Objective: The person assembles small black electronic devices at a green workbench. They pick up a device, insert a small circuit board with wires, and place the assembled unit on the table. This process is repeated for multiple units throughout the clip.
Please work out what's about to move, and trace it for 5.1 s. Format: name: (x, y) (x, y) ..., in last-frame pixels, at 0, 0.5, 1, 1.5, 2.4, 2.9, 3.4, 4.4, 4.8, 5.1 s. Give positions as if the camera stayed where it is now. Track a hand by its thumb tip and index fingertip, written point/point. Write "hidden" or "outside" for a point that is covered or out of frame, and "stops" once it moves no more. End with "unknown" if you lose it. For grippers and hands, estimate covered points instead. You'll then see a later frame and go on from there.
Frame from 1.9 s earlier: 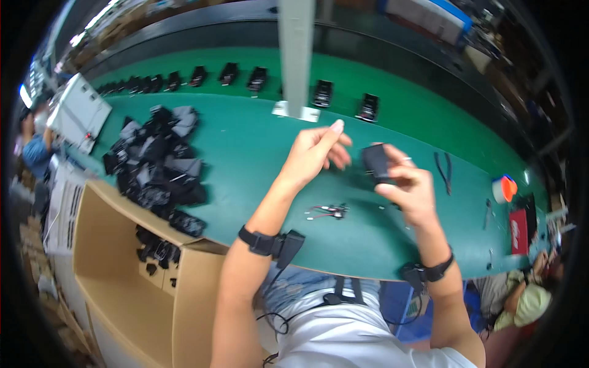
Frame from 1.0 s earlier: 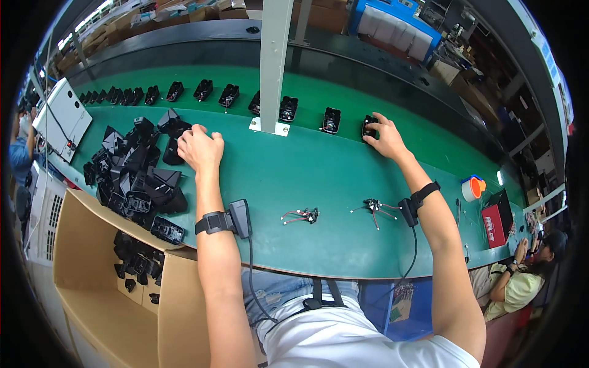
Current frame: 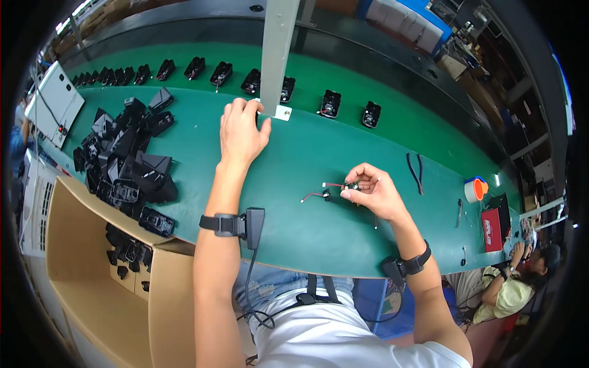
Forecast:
black plastic housing: (255, 116) (247, 124) (243, 130) (273, 150) (340, 182) (340, 180) (340, 184) (347, 187) stops
small circuit board with wires: (351, 187) (357, 191) (358, 186) (378, 175) (353, 191) (348, 195) (352, 198) (353, 200) (346, 198) (347, 199)
left hand: (266, 125)/(257, 112) (253, 125)/(248, 113) (250, 132)/(241, 123) (280, 170)/(280, 133) (343, 211)/(348, 167) (342, 210)/(348, 166) (341, 210)/(350, 172) (340, 209)/(351, 175) (342, 205)/(353, 172) (347, 211)/(354, 171)
right hand: (343, 196)/(346, 181) (353, 201)/(349, 184) (358, 192)/(354, 180) (373, 178)/(373, 173) (356, 194)/(356, 188) (351, 200)/(350, 192) (352, 202)/(359, 197) (354, 198)/(354, 196) (350, 203)/(349, 199) (349, 204)/(350, 196)

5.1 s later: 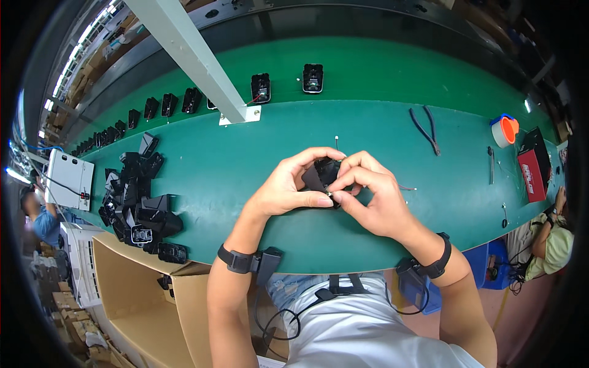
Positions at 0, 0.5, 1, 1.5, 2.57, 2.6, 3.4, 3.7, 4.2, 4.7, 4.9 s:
black plastic housing: (323, 178) (323, 180) (320, 166) (333, 169) (334, 78) stops
black plastic housing: (173, 252) (173, 252) (173, 252) (173, 252) (170, 227) (170, 226) (244, 188) (258, 184) (285, 197) (314, 196) (314, 195)
small circuit board with wires: (337, 162) (337, 162) (337, 162) (337, 162) (337, 162) (337, 162) (334, 168) (342, 164) (323, 194) (326, 214) (328, 211)
left hand: (331, 208)/(337, 154) (324, 217)/(338, 154) (332, 178)/(332, 138) (313, 154)/(330, 137) (192, 228)/(179, 212) (192, 226)/(179, 211) (249, 189)/(249, 168) (270, 187)/(254, 150) (297, 205)/(309, 152) (309, 200)/(335, 158) (307, 199)/(336, 163)
right hand: (337, 196)/(334, 189) (338, 198)/(339, 190) (333, 202)/(330, 181) (357, 168)/(343, 181) (351, 151)/(349, 131) (349, 160)/(348, 139) (342, 162)/(342, 158) (353, 158)/(348, 156) (348, 190)/(340, 188) (346, 217)/(341, 214) (347, 217)/(341, 213)

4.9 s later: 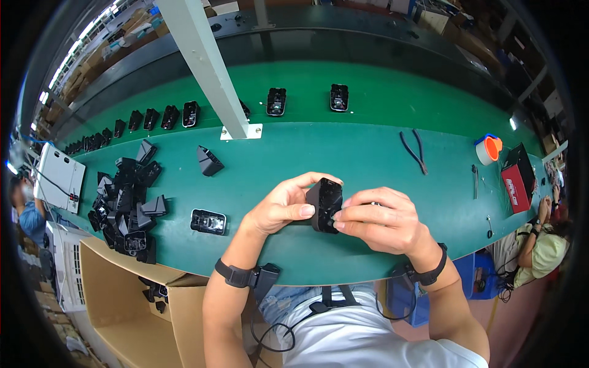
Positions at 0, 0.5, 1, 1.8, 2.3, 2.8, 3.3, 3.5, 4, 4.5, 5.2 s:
black plastic housing: (325, 205) (327, 205) (324, 195) (324, 192) (371, 100) (358, 101) stops
black plastic housing: (209, 161) (209, 161) (209, 161) (209, 161) (209, 161) (209, 161) (232, 157) (308, 174) (341, 188) (346, 197) (349, 189)
small circuit board with wires: (335, 221) (335, 222) (327, 204) hidden hidden hidden hidden hidden hidden hidden hidden
small circuit board with wires: (311, 204) (311, 204) (311, 204) (311, 204) (311, 204) (311, 204) (320, 200) (337, 196) (358, 195) (357, 206) hidden
left hand: (312, 212)/(336, 181) (316, 211)/(338, 183) (316, 201)/(332, 170) (324, 185)/(332, 171) outside (226, 175)/(222, 131) (243, 171)/(234, 140) (316, 211)/(319, 163) (336, 205)/(345, 173) (341, 199)/(351, 180) (342, 185)/(350, 176)
right hand: (348, 228)/(344, 224) (352, 233)/(345, 226) (338, 228)/(335, 208) (341, 215)/(333, 202) (373, 113)/(372, 105) (342, 175)/(334, 161) (321, 203)/(319, 197) (339, 203)/(338, 195) (362, 199)/(362, 191) (359, 206)/(360, 202) (356, 203)/(356, 196)

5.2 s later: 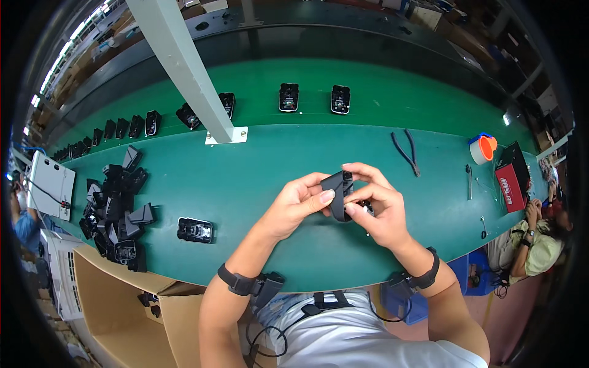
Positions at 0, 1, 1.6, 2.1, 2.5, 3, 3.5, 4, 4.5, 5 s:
black plastic housing: (338, 195) (335, 188) (339, 137) (366, 100) (350, 103) stops
black plastic housing: (195, 230) (195, 230) (195, 230) (195, 230) (252, 197) (290, 162) (307, 180) (319, 190) stops
small circuit board with wires: (363, 204) (363, 204) (363, 204) (363, 204) (358, 206) (339, 163) (335, 169) (336, 189) (329, 198) (329, 203)
small circuit board with wires: hidden hidden (361, 199) (361, 199) (358, 202) (313, 194) stops
left hand: (330, 192)/(339, 180) (326, 172)/(325, 189) (285, 182)/(279, 172) (212, 235)/(189, 210) (265, 208)/(257, 172) (300, 176)/(299, 145) (327, 201)/(326, 169) (336, 212)/(318, 160) (340, 213)/(319, 165) (343, 225)/(322, 167)
right hand: (346, 209)/(345, 203) (344, 211)/(341, 200) (346, 163)/(343, 149) (374, 115)/(369, 100) (358, 218)/(348, 192) (336, 166)/(329, 162) (342, 177)/(340, 172) (346, 192)/(340, 187) (336, 199)/(334, 193) (337, 203)/(337, 197)

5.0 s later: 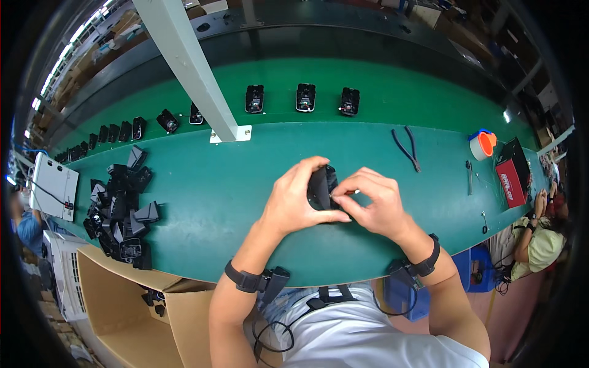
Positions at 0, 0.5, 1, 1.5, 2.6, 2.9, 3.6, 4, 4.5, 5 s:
black plastic housing: (322, 188) (316, 185) (319, 179) (333, 179) (369, 83) (351, 90) stops
black plastic housing: (146, 213) (146, 213) (146, 213) (146, 213) (136, 217) (149, 219) (293, 166) (315, 176) (333, 193) (348, 197)
small circuit board with wires: (316, 188) (316, 188) (316, 188) (316, 188) (316, 188) (316, 188) (331, 192) (348, 181) (352, 193) (353, 189)
left hand: (346, 218)/(324, 162) (345, 207)/(323, 153) (343, 185)/(320, 148) (359, 198)/(335, 147) (175, 199)/(151, 198) (182, 209)/(170, 201) (311, 174)/(299, 148) (329, 202)/(321, 145) (338, 229)/(343, 164) (353, 218)/(351, 172)
right hand: (339, 197)/(340, 191) (340, 195)/(332, 174) (347, 184)/(340, 159) (353, 170)/(348, 134) (372, 92)/(371, 64) (338, 178)/(332, 157) (337, 193)/(330, 188) (355, 185)/(351, 177) (359, 197)/(359, 190) (357, 191)/(361, 184)

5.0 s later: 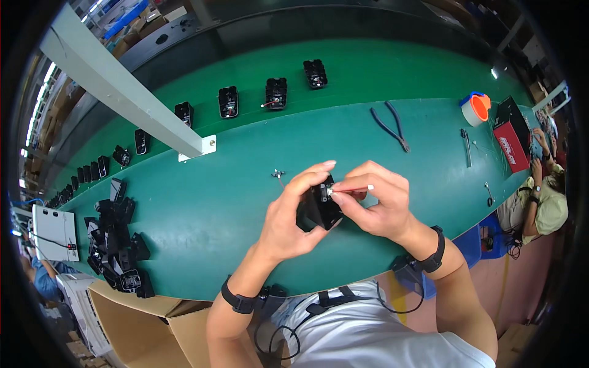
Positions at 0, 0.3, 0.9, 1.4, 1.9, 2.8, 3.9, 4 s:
black plastic housing: (322, 204) (326, 203) (327, 202) (329, 203) (322, 208) (319, 215) (320, 185) (313, 179)
left hand: (338, 220)/(324, 173) (338, 218)/(322, 174) (344, 217)/(320, 179) (343, 217)/(322, 179) (332, 210)/(320, 170) (310, 213)/(333, 182) (293, 190)/(306, 153) (286, 186)/(295, 150)
right hand: (335, 193)/(338, 185) (339, 188)/(349, 186) (333, 199)/(344, 197) (334, 196)/(348, 196) (331, 201)/(324, 188) (345, 198)/(332, 203) (334, 191)/(318, 184) (329, 185)/(319, 177)

